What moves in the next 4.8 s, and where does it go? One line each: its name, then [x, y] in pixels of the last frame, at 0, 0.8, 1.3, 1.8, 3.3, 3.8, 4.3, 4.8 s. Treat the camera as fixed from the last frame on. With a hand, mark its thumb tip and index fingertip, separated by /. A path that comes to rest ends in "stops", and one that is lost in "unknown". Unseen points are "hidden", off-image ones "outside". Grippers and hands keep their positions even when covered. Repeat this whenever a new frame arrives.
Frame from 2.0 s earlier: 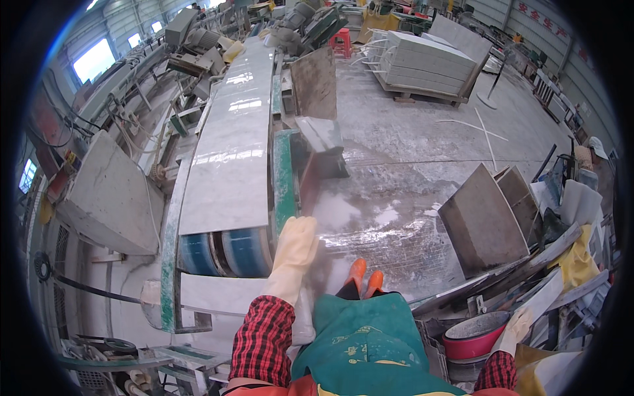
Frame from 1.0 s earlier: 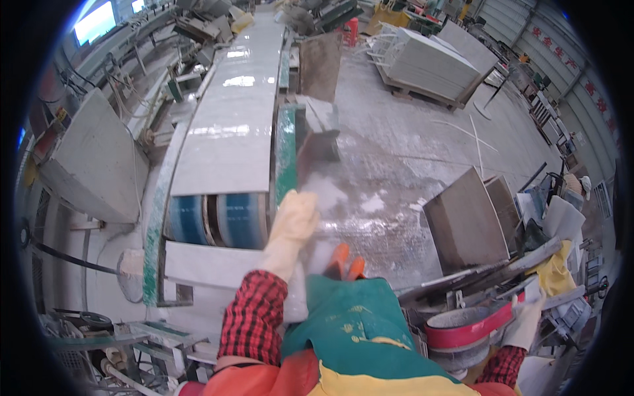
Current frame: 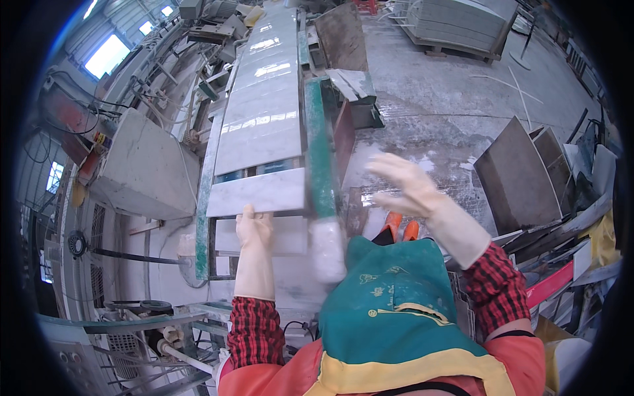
white marble tile: [258, 193] [258, 184] [258, 182] [257, 166] stops
left hand: [251, 206]/[246, 200] [255, 188]/[250, 186] [250, 193]/[255, 195] [321, 184]/[317, 164] [329, 171]/[328, 156] stops
right hand: [380, 196]/[371, 168] [511, 221]/[516, 211] [510, 227]/[514, 217] [560, 245]/[570, 241] [560, 269]/[569, 270] [557, 268]/[567, 270] stops

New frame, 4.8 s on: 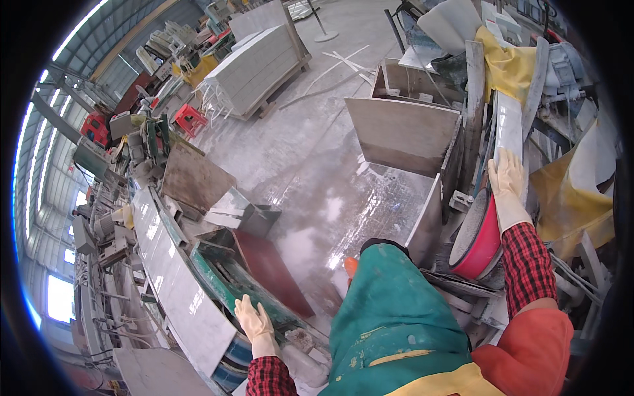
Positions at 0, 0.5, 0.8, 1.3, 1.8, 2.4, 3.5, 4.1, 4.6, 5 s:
white marble tile: [508, 129] [508, 129] [508, 129] [508, 129] [508, 129] [508, 129] [477, 130] [215, 383] [228, 355] [229, 347]
left hand: [259, 305]/[246, 296] [256, 305]/[244, 295] [256, 304]/[244, 295] [259, 308]/[249, 298] [257, 314]/[251, 302] [258, 304]/[249, 296] [243, 352]/[246, 341] [232, 378]/[227, 367] [233, 358]/[228, 355] [232, 350]/[228, 347]
right hand: [494, 161]/[504, 149] [493, 163]/[504, 148] [496, 162]/[505, 146] [499, 187]/[502, 165] [503, 201]/[506, 176] [488, 202]/[494, 181] [489, 175]/[489, 144] [259, 370]/[237, 375] [410, 198]/[399, 181] [478, 194]/[473, 178]

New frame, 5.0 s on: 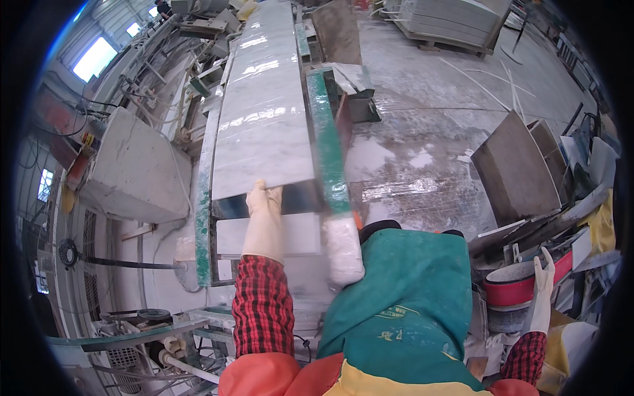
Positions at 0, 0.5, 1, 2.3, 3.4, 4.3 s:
white marble tile: [263, 174] [261, 172] [264, 170] hidden [265, 150] [265, 150]
left hand: [261, 180]/[256, 175] [257, 177]/[264, 177] [259, 175]/[266, 184] [343, 186]/[342, 162] [337, 184]/[339, 164] [329, 170]/[326, 149]
right hand: [537, 259]/[543, 247] [530, 257]/[536, 244] [531, 252]/[535, 240] [545, 259]/[551, 262] [540, 262]/[546, 263] [536, 266]/[542, 266]

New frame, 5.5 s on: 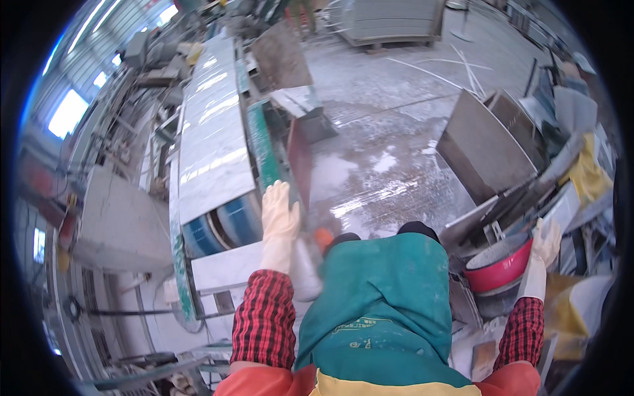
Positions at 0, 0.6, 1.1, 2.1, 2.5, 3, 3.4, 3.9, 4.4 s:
white marble tile: [561, 212] [561, 212] [561, 212] [553, 211] [559, 199] [430, 147] [407, 143] [404, 136] [220, 179]
left hand: [293, 205]/[284, 186] [290, 205]/[282, 186] [288, 205]/[283, 186] [290, 204]/[284, 189] [291, 202]/[287, 193] [291, 206]/[286, 187] [320, 187]/[314, 169] [381, 153]/[381, 153] [209, 196]/[215, 189]
right hand: [537, 221]/[550, 218] [532, 219]/[543, 214] [527, 223]/[537, 216] [523, 230]/[542, 226] [553, 208]/[558, 202] [438, 154]/[436, 148] [390, 180]/[395, 158] [400, 188]/[400, 157] [408, 171]/[408, 154]

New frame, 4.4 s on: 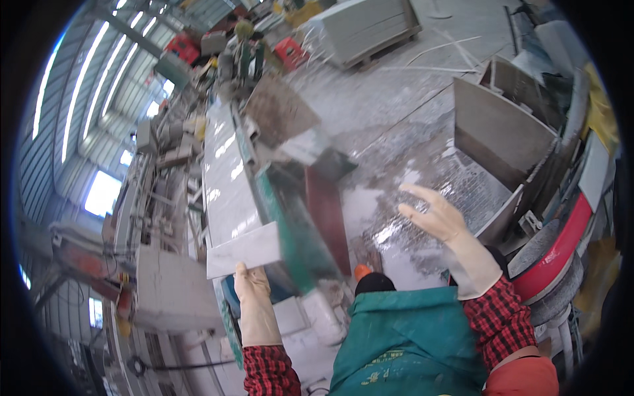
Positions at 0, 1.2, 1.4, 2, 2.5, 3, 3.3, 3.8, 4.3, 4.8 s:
white marble tile: [243, 249] [250, 274] [250, 271] [249, 274] [242, 263] stops
left hand: [239, 263]/[245, 255] [246, 278]/[251, 273] [247, 276]/[253, 274] [246, 277]/[257, 286] [293, 264]/[288, 254] [316, 254]/[307, 241] stops
right hand: [404, 209]/[405, 187] [386, 224]/[386, 206] [383, 226]/[383, 208] [393, 214]/[395, 198] [564, 202]/[576, 190] [570, 207]/[575, 210] [568, 202]/[577, 201] [566, 200]/[577, 196] [566, 204]/[576, 199] [563, 208]/[574, 203]

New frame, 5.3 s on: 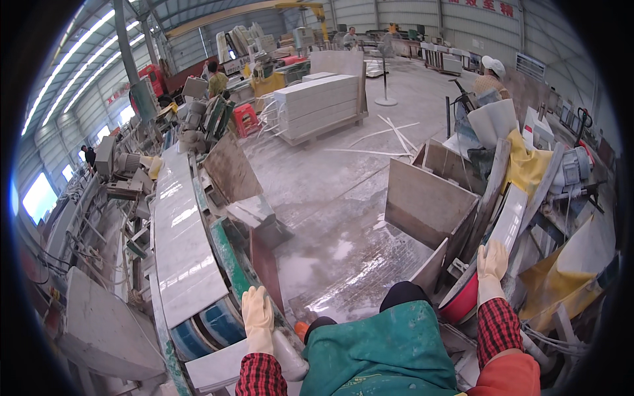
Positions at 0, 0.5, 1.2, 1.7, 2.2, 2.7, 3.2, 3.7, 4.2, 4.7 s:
white marble tile: [508, 221] [508, 221] [506, 223] [494, 200] [383, 239] [355, 229] [336, 227] [222, 286] [202, 320] [199, 311]
left hand: [266, 299]/[262, 290] [267, 299]/[263, 290] [269, 297]/[265, 290] [268, 298]/[264, 291] [266, 300]/[263, 292] [307, 255]/[303, 252] [328, 241]/[327, 237] [211, 304]/[207, 297] [206, 328]/[195, 325] [201, 316]/[193, 314]
right hand: [484, 247]/[492, 242] [482, 251]/[489, 247] [479, 260]/[502, 245] [482, 217]/[489, 209] [382, 235]/[384, 234] [357, 252]/[359, 237] [354, 261]/[354, 235] [362, 240]/[361, 232] [355, 250]/[353, 243] [359, 250]/[357, 243]

